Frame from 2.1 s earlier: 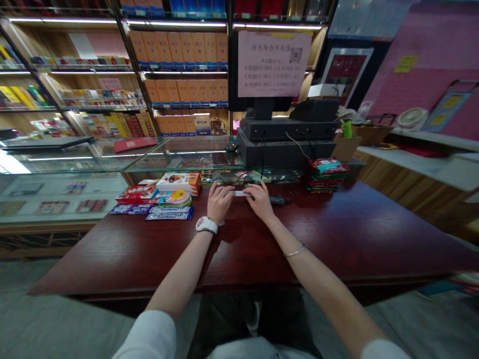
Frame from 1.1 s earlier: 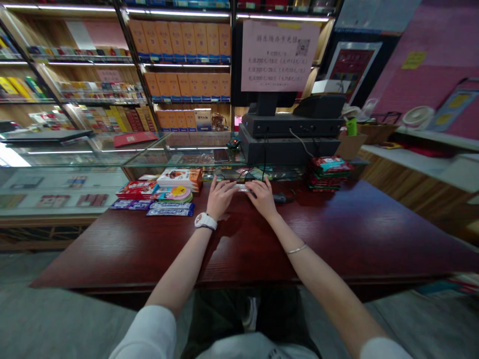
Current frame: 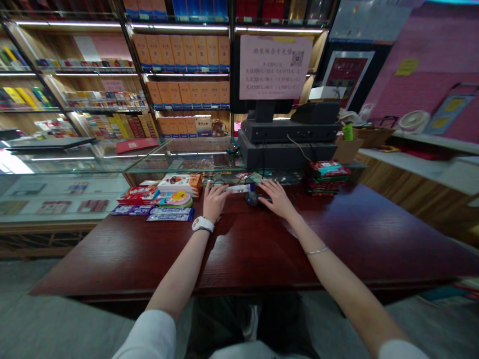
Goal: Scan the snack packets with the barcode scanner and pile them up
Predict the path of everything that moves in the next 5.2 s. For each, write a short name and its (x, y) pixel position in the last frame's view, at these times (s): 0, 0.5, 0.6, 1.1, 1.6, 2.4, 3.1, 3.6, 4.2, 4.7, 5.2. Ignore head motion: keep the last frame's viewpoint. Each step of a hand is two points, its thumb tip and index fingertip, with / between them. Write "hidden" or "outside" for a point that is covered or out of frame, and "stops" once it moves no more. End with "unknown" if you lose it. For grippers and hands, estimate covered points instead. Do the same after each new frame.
blue and white snack packet: (236, 188) (234, 188) (234, 189) (232, 189) (229, 184) (223, 186) (223, 185) (225, 186) (234, 190) (235, 190) (241, 192)
black barcode scanner: (260, 200) (262, 200) (262, 200) (261, 200) (261, 193) (253, 197) (252, 199) (259, 196) (267, 198) (279, 201) (279, 201)
left hand: (226, 194)/(233, 191) (225, 194)/(230, 191) (225, 195)/(230, 191) (225, 194)/(230, 191) (218, 192)/(223, 188) (214, 192)/(219, 188) (213, 192)/(220, 189) (216, 193)/(222, 189) (224, 194)/(230, 191) (226, 195)/(232, 191) (232, 197)/(238, 194)
right hand: (259, 197)/(257, 184) (261, 206)/(261, 188) (259, 207)/(258, 190) (263, 205)/(255, 193) (261, 199)/(259, 186) (255, 205)/(253, 189) (254, 206)/(251, 191) (262, 204)/(257, 187) (267, 204)/(262, 188) (254, 194)/(245, 180) (253, 193)/(248, 188)

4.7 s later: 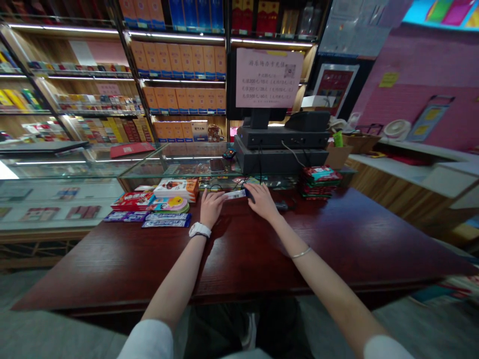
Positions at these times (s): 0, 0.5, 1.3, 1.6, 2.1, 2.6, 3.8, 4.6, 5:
blue and white snack packet: (233, 195) (238, 198) (237, 201) (239, 201) (236, 201) (212, 209) (165, 221) stops
left hand: (223, 200)/(229, 197) (230, 202)/(235, 199) (230, 202)/(235, 201) (235, 205)/(237, 199) (229, 203)/(234, 197) (204, 214)/(207, 211) (155, 228)/(162, 224) (157, 227)/(164, 224) (160, 228)/(164, 219)
right hand: (251, 199)/(243, 186) (250, 198)/(245, 193) (246, 201)/(240, 195) (247, 200)/(243, 196) (243, 203)/(237, 199) (220, 214)/(215, 211) (175, 225)/(169, 224) (176, 230)/(168, 224) (174, 232)/(168, 222)

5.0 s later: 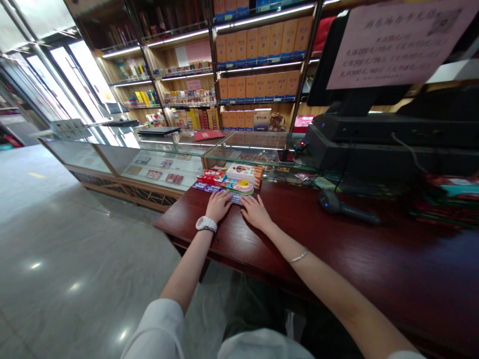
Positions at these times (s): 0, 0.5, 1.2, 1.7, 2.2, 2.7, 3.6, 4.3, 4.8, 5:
red and teal snack packet: (458, 187) (458, 187) (458, 187) (458, 187) (458, 187) (458, 187) (458, 187) (461, 193) (447, 193) (450, 192)
left hand: (231, 202)/(234, 195) (247, 204)/(247, 190) (359, 213)/(366, 198) (423, 234)/(425, 214) (441, 242)/(422, 223) (441, 235)/(428, 219) (448, 248)/(436, 231) (468, 214)/outside (464, 206)/(453, 189) (464, 206)/(456, 189)
right hand: (242, 209)/(238, 199) (258, 206)/(257, 190) (372, 217)/(373, 197) (464, 237)/outside (445, 236)/(452, 227) (442, 234)/(442, 227) (444, 244)/(442, 235) outside (469, 208)/outside (473, 205)/outside

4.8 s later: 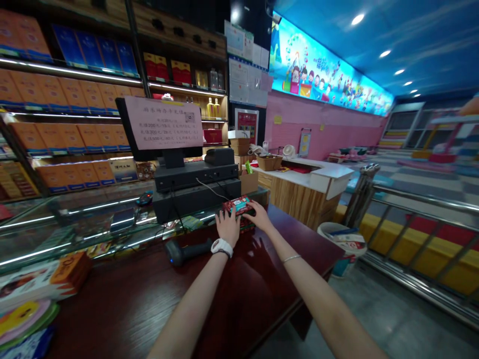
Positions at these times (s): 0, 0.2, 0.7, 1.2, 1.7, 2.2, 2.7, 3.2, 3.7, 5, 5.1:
red and teal snack packet: (238, 206) (238, 206) (233, 205) (190, 227) (141, 245) (140, 247) (136, 250) (132, 254) (135, 265) (140, 269) (140, 269)
left hand: (239, 216)/(234, 207) (239, 216)/(234, 207) (231, 218)/(229, 207) (186, 248)/(183, 240) (130, 273)/(128, 263) (123, 277)/(125, 267) (109, 282)/(121, 264) (111, 284)/(126, 270) (114, 283)/(123, 266) (124, 289)/(127, 259) (124, 290)/(129, 259)
right hand: (244, 214)/(246, 203) (243, 213)/(245, 205) (238, 214)/(240, 208) (198, 243)/(194, 232) (151, 259)/(148, 250) (153, 262)/(146, 254) (148, 263)/(139, 258) (144, 270)/(134, 267) (144, 268)/(140, 263) (148, 279)/(135, 255) (148, 281)/(135, 258)

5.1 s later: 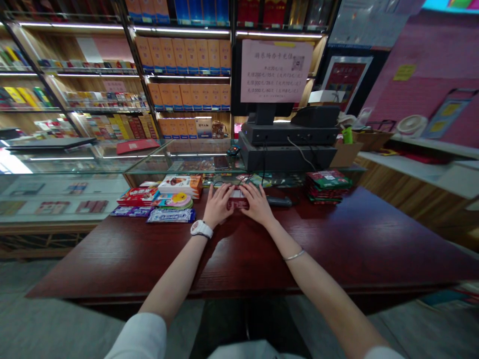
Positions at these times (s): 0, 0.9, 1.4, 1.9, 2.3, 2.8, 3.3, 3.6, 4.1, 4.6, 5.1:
black barcode scanner: (274, 200) (274, 200) (267, 199) (264, 202) (258, 204) (258, 197) (253, 202) (253, 202) (260, 197) (269, 199) (271, 198)
red and teal snack packet: (237, 197) (236, 199) (231, 198) (230, 196) (224, 194) (222, 193) (222, 193) (222, 194) (225, 194) (229, 196) (232, 198)
left hand: (231, 206)/(236, 187) (229, 208)/(234, 196) (228, 206)/(230, 195) (226, 205)/(228, 195) (222, 203)/(224, 193) (221, 203)/(222, 193) (220, 204)/(222, 194) (221, 204)/(222, 193) (222, 204)/(224, 194) (225, 206)/(229, 196) (227, 207)/(233, 197)
right hand: (243, 207)/(238, 188) (242, 207)/(238, 190) (265, 201)/(263, 189) (259, 209)/(259, 191) (258, 211)/(253, 193) (259, 203)/(255, 184) (253, 208)/(248, 189) (254, 209)/(248, 190) (261, 203)/(256, 186) (271, 204)/(265, 186) (277, 201)/(267, 185)

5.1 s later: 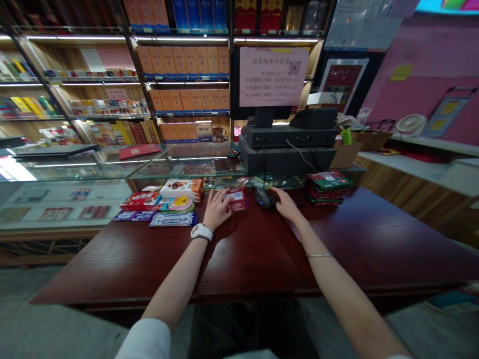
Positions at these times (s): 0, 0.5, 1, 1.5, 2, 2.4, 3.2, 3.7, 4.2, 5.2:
red and teal snack packet: (233, 200) (245, 205) (244, 210) (235, 213) (223, 219) (222, 217) (214, 194) (211, 193) (212, 193) (216, 193)
left hand: (228, 210)/(233, 200) (237, 214)/(245, 205) (238, 216)/(246, 198) (227, 217)/(231, 215) (214, 231)/(219, 230) (220, 242)/(221, 226) (212, 210)/(213, 201) (209, 209)/(210, 199) (211, 210)/(214, 200) (282, 207)/(286, 194)
right hand: (278, 203)/(268, 188) (256, 204)/(253, 192) (255, 202)/(254, 201) (246, 216)/(241, 214) (234, 231)/(228, 229) (221, 252)/(224, 228) (213, 212)/(218, 201) (213, 209)/(216, 200) (220, 208)/(219, 197) (299, 204)/(299, 190)

